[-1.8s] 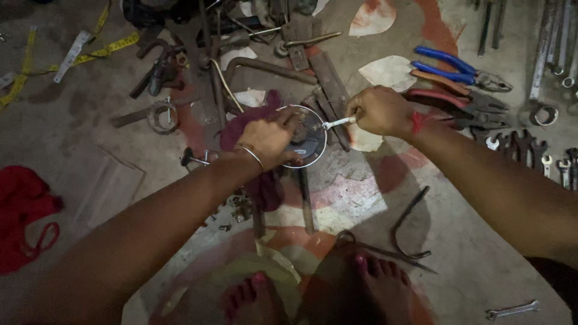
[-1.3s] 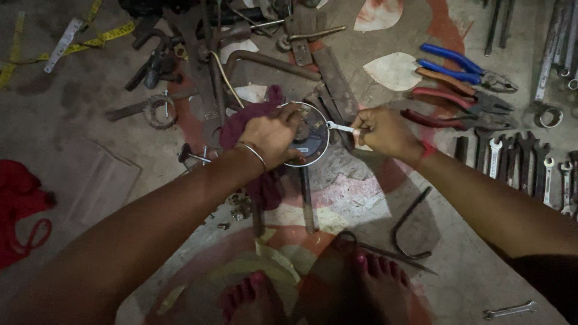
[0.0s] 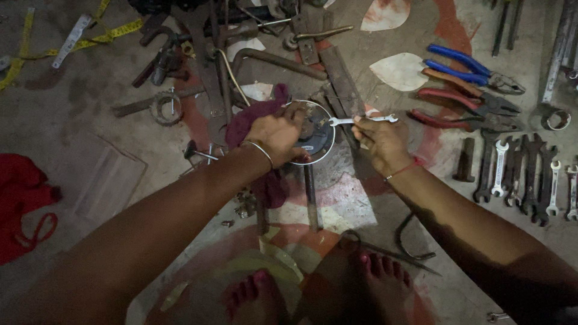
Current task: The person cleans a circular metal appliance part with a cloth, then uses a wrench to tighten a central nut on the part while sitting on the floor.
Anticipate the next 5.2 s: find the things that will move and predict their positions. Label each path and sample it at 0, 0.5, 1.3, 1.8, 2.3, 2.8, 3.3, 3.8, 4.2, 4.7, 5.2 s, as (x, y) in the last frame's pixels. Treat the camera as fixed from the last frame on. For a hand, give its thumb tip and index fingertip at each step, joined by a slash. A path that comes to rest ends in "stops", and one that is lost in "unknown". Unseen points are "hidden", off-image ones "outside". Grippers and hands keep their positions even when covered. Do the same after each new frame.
small silver open-ended wrench: (363, 120) (360, 125) (364, 129) (364, 132) (358, 135) (353, 138) (354, 134) (356, 131) (351, 132) (354, 128) (353, 128)
left hand: (306, 160)/(297, 107) (303, 157)/(309, 107) (312, 160)/(306, 107) (308, 162)/(309, 108) (311, 161)/(305, 105) (310, 160)/(305, 105) (312, 160)/(306, 105) (314, 157)/(305, 103) (319, 154)/(301, 101) (314, 156)/(302, 107) (312, 156)/(302, 110)
right hand: (359, 119)/(365, 118) (359, 124)/(375, 130) (359, 128)/(369, 140) (364, 135)/(368, 141) (355, 137)/(362, 148) (350, 138)/(354, 148) (351, 133)/(356, 143) (351, 129)/(355, 140) (347, 130)/(346, 143) (350, 126)/(358, 139) (349, 125)/(359, 142)

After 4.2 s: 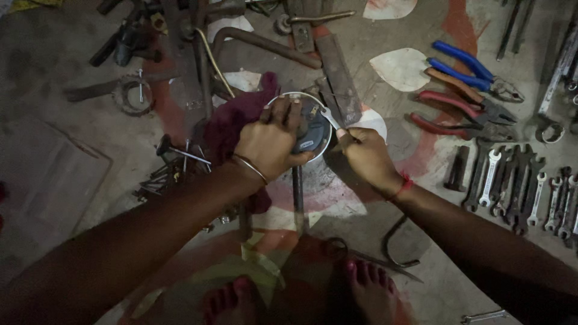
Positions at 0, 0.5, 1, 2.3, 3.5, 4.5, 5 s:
small silver open-ended wrench: (343, 135) (346, 130) (346, 129) (350, 122) (343, 130) (356, 111) (355, 120)
left hand: (310, 158)/(292, 100) (305, 160)/(293, 105) (303, 161)/(293, 109) (306, 160)/(304, 106) (307, 157)/(300, 105) (303, 158)/(317, 102) (296, 160)/(319, 104)
right hand: (340, 132)/(338, 145) (343, 128)/(350, 141) (342, 127)/(351, 144) (344, 122)/(345, 129) (337, 128)/(340, 142) (348, 113)/(357, 121) (347, 121)/(359, 133)

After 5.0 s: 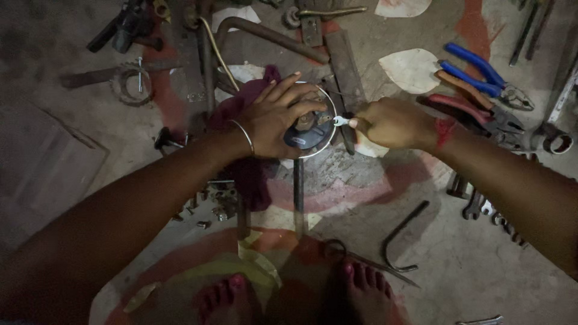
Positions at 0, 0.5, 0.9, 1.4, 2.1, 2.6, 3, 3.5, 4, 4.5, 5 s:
small silver open-ended wrench: (360, 124) (363, 123) (365, 121) (362, 123) (358, 125) (357, 131) (355, 135) (356, 134) (357, 129) (355, 129) (363, 119)
left hand: (299, 160)/(325, 105) (303, 155)/(324, 104) (308, 153)/(320, 102) (300, 156)/(322, 103) (300, 154)/(323, 103) (302, 149)/(324, 106) (307, 150)/(325, 106) (305, 149)/(325, 106) (296, 153)/(326, 111) stops
right hand: (352, 124)/(363, 136) (352, 123)/(363, 138) (352, 121)/(361, 137) (355, 126)/(365, 131) (348, 124)/(359, 139) (347, 129)/(360, 146) (345, 130)/(356, 150) (344, 126)/(353, 144) (358, 138)/(365, 138) (348, 131)/(366, 135) (361, 123)/(368, 126)

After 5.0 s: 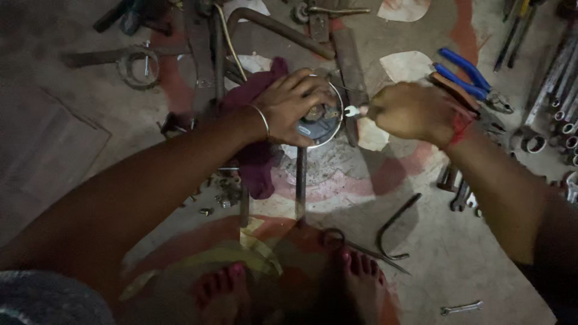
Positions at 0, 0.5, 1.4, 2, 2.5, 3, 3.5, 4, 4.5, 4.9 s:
small silver open-ended wrench: (372, 110) (365, 123) (361, 108) (362, 128) (364, 115) (379, 115) (362, 128) (365, 105) (369, 118) (367, 108)
right hand: (371, 114)/(376, 118) (356, 118)/(365, 134) (376, 112)/(388, 114) (353, 122)/(363, 136) (370, 119)/(377, 119) (373, 114)/(383, 121) (354, 124)/(361, 141) (373, 114)/(378, 109) (368, 118)/(373, 119) (383, 118)/(380, 115)

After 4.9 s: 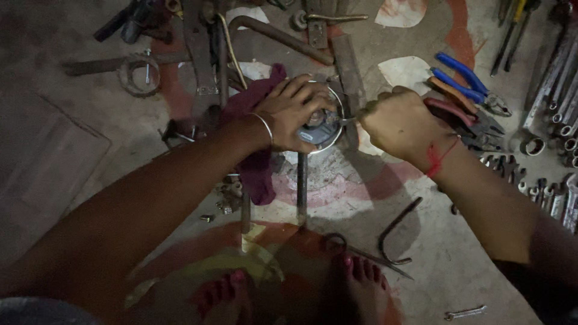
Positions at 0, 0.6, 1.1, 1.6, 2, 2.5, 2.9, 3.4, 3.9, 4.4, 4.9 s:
small silver open-ended wrench: (363, 117) (365, 120) (367, 126) (368, 127) (355, 113) (362, 135) (363, 132) (367, 108) (359, 140) (352, 145) (345, 147)
right hand: (378, 127)/(376, 124) (377, 132)/(377, 127) (365, 128)/(367, 127) (366, 130)/(362, 129) (366, 111)/(370, 107) (357, 136)/(360, 138) (359, 135)/(360, 139) (378, 103)/(369, 106) (356, 141)/(355, 145) (350, 144)/(347, 151) (342, 144)/(342, 156)

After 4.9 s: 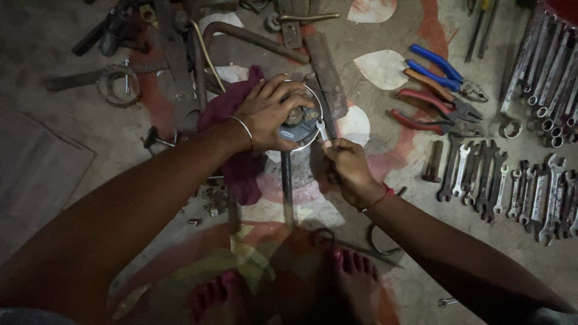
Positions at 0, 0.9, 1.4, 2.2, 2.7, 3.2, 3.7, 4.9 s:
small silver open-ended wrench: (329, 145) (343, 110) (346, 125) (325, 144) (339, 105) (362, 115) (326, 141) (340, 122)
right hand: (326, 143)/(326, 154) (346, 107)/(344, 108) (349, 130)/(347, 131) (322, 141)/(321, 153) (344, 103)/(341, 101) (357, 118)/(358, 123) (322, 137)/(321, 150) (334, 127)/(334, 137)

